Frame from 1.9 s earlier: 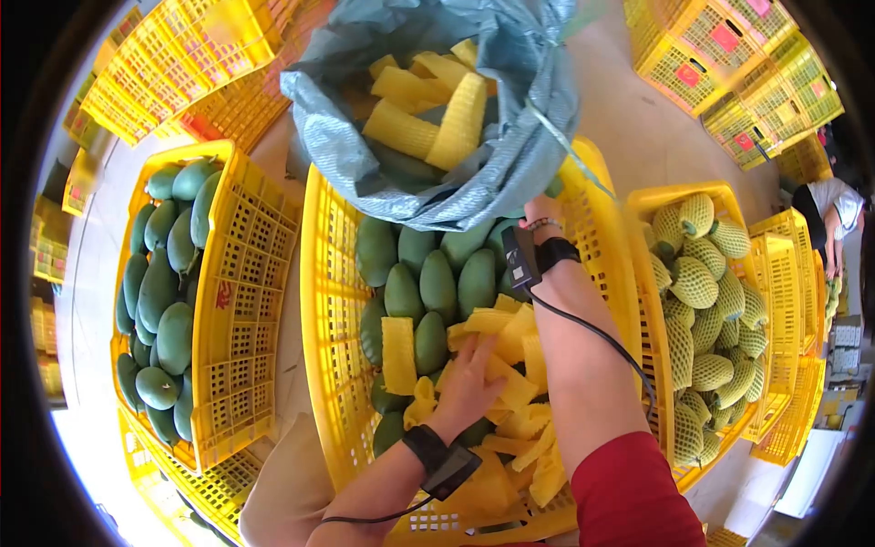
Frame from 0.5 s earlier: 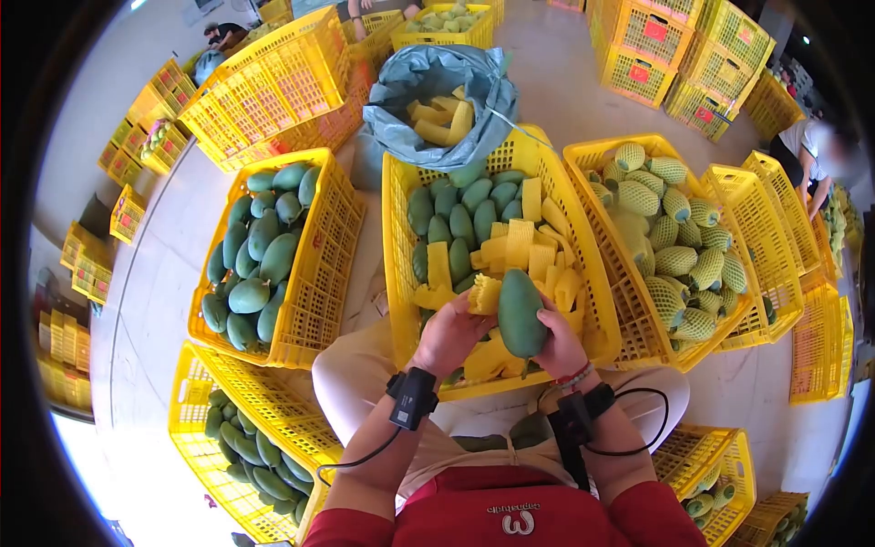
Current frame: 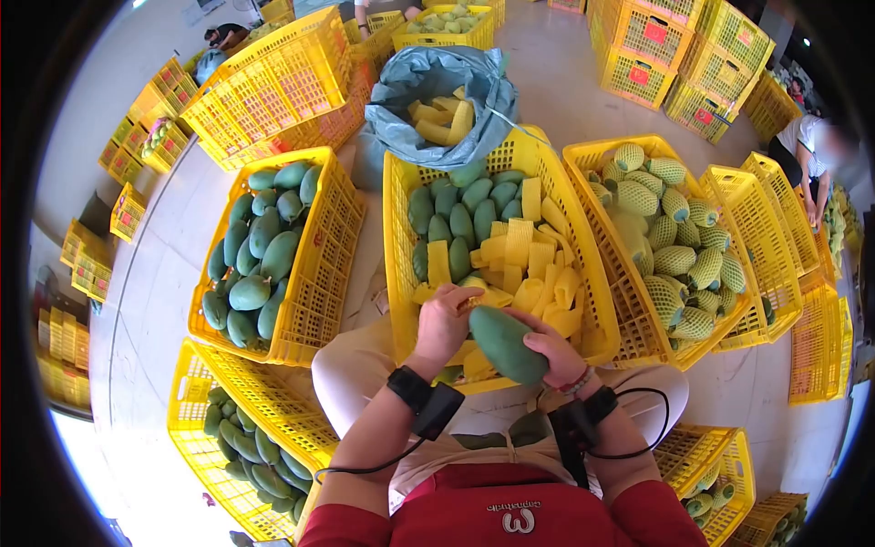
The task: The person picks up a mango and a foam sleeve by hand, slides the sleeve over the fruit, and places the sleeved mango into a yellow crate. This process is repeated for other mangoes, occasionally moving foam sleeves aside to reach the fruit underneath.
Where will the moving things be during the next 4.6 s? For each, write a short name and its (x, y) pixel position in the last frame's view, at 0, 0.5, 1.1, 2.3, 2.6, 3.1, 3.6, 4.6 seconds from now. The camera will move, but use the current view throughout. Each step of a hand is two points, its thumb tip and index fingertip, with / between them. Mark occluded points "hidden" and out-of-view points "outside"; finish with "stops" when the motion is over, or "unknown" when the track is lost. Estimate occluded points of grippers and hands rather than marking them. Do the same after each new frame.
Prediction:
green mango: (507, 345) (510, 324) (509, 314) (741, 441) outside hidden hidden hidden
yellow foam sleeve: (473, 299) (479, 276) (506, 277) (738, 442) outside hidden hidden hidden
yellow foam sleeve: hidden hidden hidden hidden hidden hidden (448, 301) (454, 266)
left hand: (475, 307)/(481, 293) (479, 320)/(474, 309) (521, 350)/(488, 290) (590, 345)/(600, 297) (525, 307)/(523, 283) (461, 312)/(455, 298) (467, 317)/(471, 306) (460, 266)/(457, 269)
right hand: (525, 336)/(502, 312) (505, 329)/(519, 296) (542, 298)/(532, 279) (744, 450)/(743, 432) (674, 542)/outside (705, 499)/(722, 499) (517, 230)/(516, 215) (544, 217)/(514, 220)

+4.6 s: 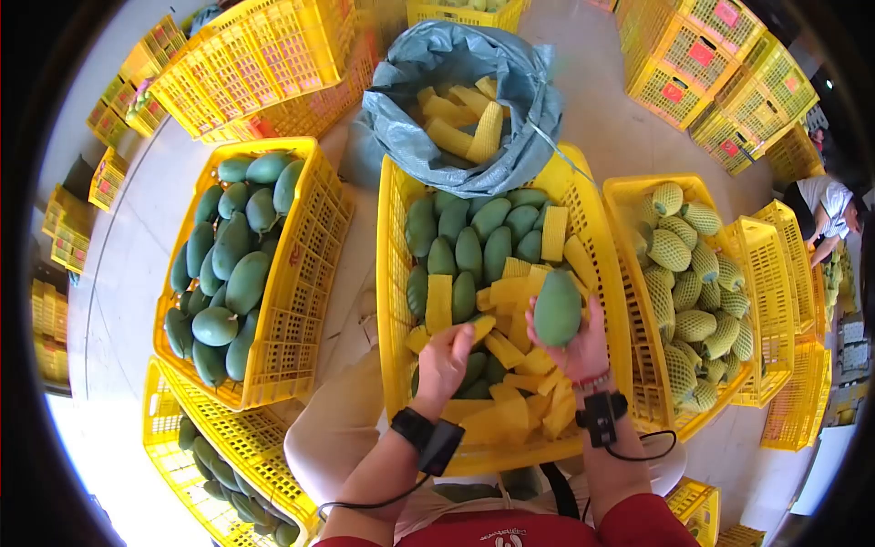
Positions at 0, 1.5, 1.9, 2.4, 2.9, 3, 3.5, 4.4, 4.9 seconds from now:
green mango: (556, 308) (542, 422) (530, 442) (576, 376) (712, 273) hidden hidden hidden hidden
yellow foam sleeve: (465, 332) (517, 400) (545, 410) (575, 377) (712, 273) hidden hidden hidden hidden
bunch of yellow foam sleeves: (522, 342) (522, 342) (522, 342) (522, 342) (522, 342) (544, 337) (487, 304) (479, 275) (483, 287)
yellow foam sleeve: hidden hidden hidden hidden hidden hidden hidden (430, 297) (408, 290)
left hand: (474, 337)/(466, 333) (503, 446)/(504, 445) (538, 471)/(504, 403) (582, 420)/(560, 358) (519, 365)/(508, 336) (527, 337)/(517, 306) (475, 308)/(466, 292) (427, 308)/(421, 286) (403, 287)/(402, 272)
right hand: (587, 293)/(548, 288) (531, 429)/(549, 399) (566, 443)/(569, 424) (591, 433)/(612, 400) (682, 280)/(698, 265) (613, 287)/(623, 263) (489, 325)/(498, 292) (506, 277)/(509, 268) (514, 400)/(511, 381)

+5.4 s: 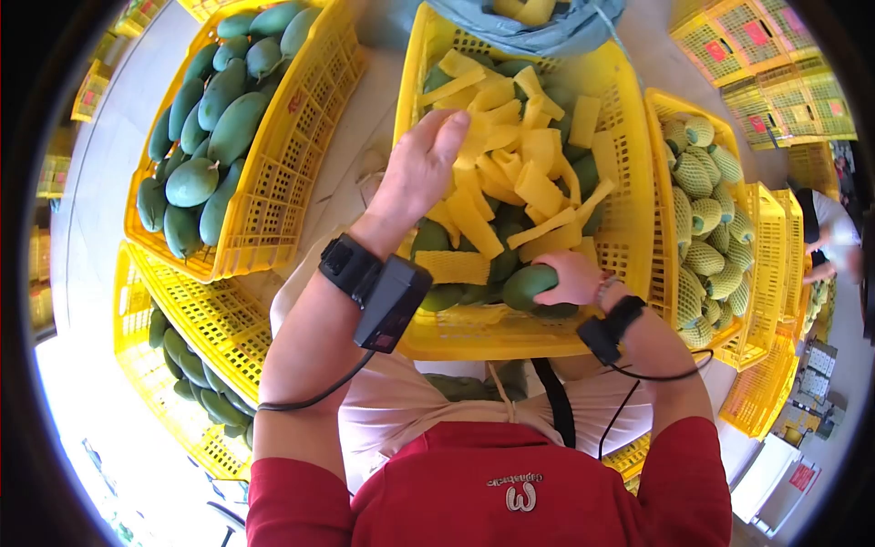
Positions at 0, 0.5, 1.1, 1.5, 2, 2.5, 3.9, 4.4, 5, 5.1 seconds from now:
green mango: (530, 286) (595, 311) (550, 366) (581, 328) (593, 357) (630, 331) (763, 208) (693, 128) (677, 135) (677, 135)
yellow foam sleeve: (462, 134) (507, 261) (522, 276) (556, 260) (591, 288) (614, 315) (759, 206) (691, 127) (677, 133) (677, 133)
left hand: (468, 121)/(457, 120) (496, 259)/(509, 242) (526, 323)/(545, 310) (534, 334)/(523, 326) (581, 392)/(557, 292) (577, 373)/(573, 301) (522, 252)/(516, 240) (528, 246)/(522, 225) (523, 251)/(517, 226) (511, 246)/(504, 223)
right hand: (541, 305)/(538, 269) (628, 298)/(585, 260) (570, 349)/(554, 302) (573, 317)/(604, 292) (629, 336)/(633, 328) (652, 333)/(637, 293) (770, 217)/(765, 207) (691, 125)/(709, 131) (727, 150)/(730, 145) (709, 166)/(706, 155)

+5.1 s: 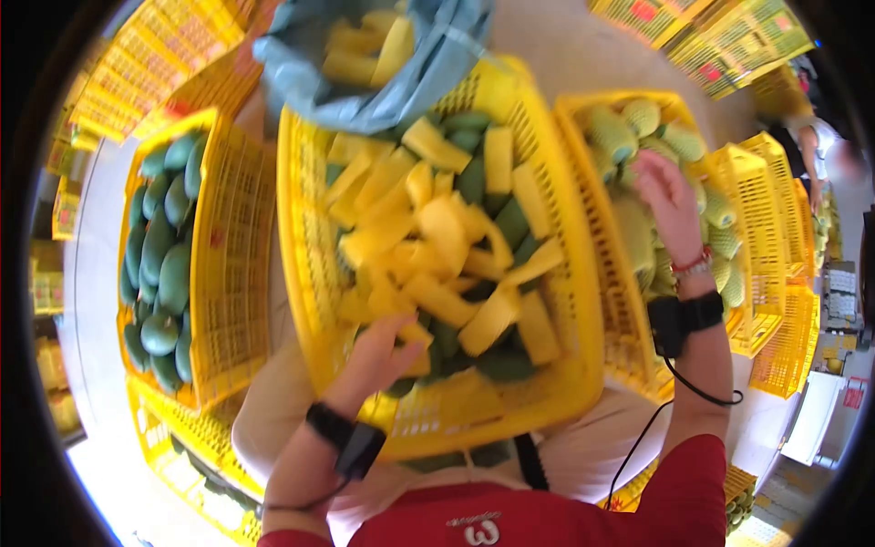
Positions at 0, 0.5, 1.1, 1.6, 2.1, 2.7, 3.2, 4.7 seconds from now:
bunch of yellow foam sleeves: (417, 239) (436, 261) (422, 224) stops
green mango: hidden hidden (483, 332) (523, 434) (478, 461) (485, 415) (478, 448) hidden
yellow foam sleeve: hidden hidden (370, 305) (424, 363) (420, 399) (456, 393) (495, 415) hidden
left hand: (421, 350)/(413, 324) (481, 316)/(473, 294) (351, 309)/(349, 287) (403, 365)/(414, 345) (428, 419)/(435, 404) (456, 441)/(444, 425) (485, 468)/(444, 404) (450, 303)/(448, 288)
right hand: (644, 178)/(639, 162) (514, 307)/(517, 277) (499, 349)/(494, 315) (560, 441)/(539, 377) (491, 459)/(470, 424) (489, 424)/(513, 394) (500, 456)/(504, 455) (524, 338)/(530, 311)

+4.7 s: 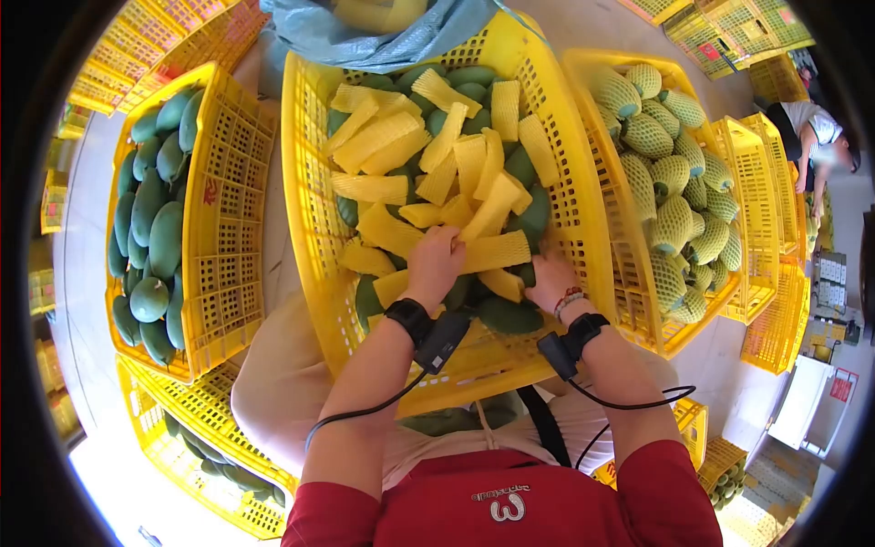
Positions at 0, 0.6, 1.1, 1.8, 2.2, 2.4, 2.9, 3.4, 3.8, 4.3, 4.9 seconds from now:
green mango: (530, 271) (545, 315) (528, 346) (485, 426) (480, 416) (470, 388) (473, 409) (497, 391) (486, 416) (452, 435) (597, 446)
yellow foam sleeve: (489, 253) (506, 300) (433, 346) (416, 354) (414, 366) (438, 324) (471, 370) (498, 386) (486, 416) (452, 435) (597, 446)
left hand: (459, 248)/(457, 233) (488, 323)/(478, 310) (408, 350)/(431, 330) (432, 384)/(441, 367) (437, 387)/(448, 373) (424, 370)/(424, 355) (492, 442)/(428, 350) (502, 424)/(450, 366) (465, 423)/(481, 366) (438, 441)/(462, 391) (400, 432)/(417, 396)
right hand: (532, 288)/(538, 260) (591, 295)/(558, 271) (567, 339)/(510, 323) (496, 430)/(486, 370) (485, 419)/(481, 347) (467, 412)/(470, 354) (528, 410)/(517, 397) (525, 448)/(529, 457) (548, 418)/(515, 368) (457, 475)/(472, 439) (658, 439)/(583, 420)

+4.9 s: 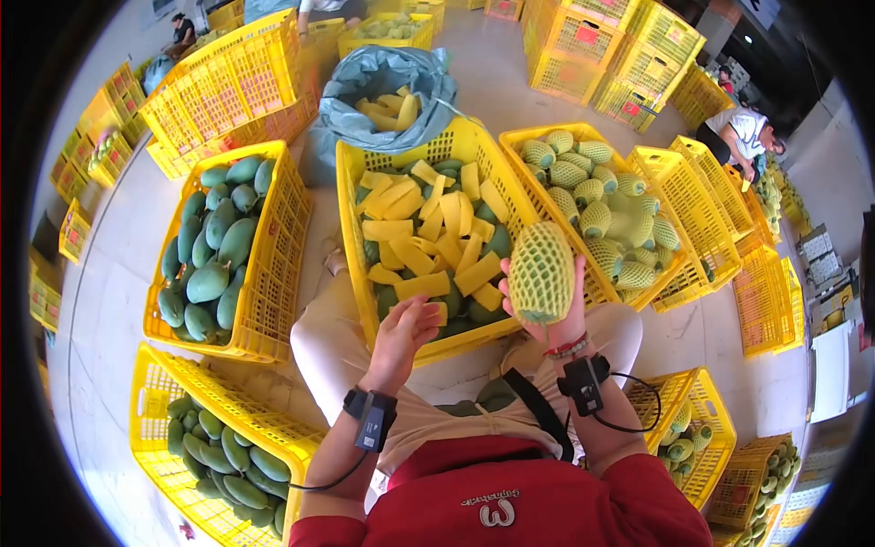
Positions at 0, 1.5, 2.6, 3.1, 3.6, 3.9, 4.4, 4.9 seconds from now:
green mango: (541, 273) (442, 291) (460, 292) (486, 289) (613, 291) (695, 391) (706, 459) hidden
yellow foam sleeve: (541, 273) (442, 291) (460, 290) (486, 287) (613, 291) (695, 391) (706, 459) hidden
mango in yellow foam net: hidden (553, 136) (686, 354) (685, 447) (718, 424) (718, 424) (718, 424) hidden
left hand: (416, 302)/(426, 297) (415, 270)/(444, 282) (444, 265)/(473, 270) (478, 262)/(491, 275) (624, 264)/(613, 270) (677, 337)/(663, 299) (472, 248)/(463, 243) (432, 281)/(427, 270)
right hand: (580, 257)/(520, 249) (563, 138)/(564, 136) (701, 367)/(676, 345) (689, 441)/(690, 452) (692, 386)/(698, 372) (710, 408)/(691, 385) (706, 452)/(713, 470) (554, 265)/(553, 245)

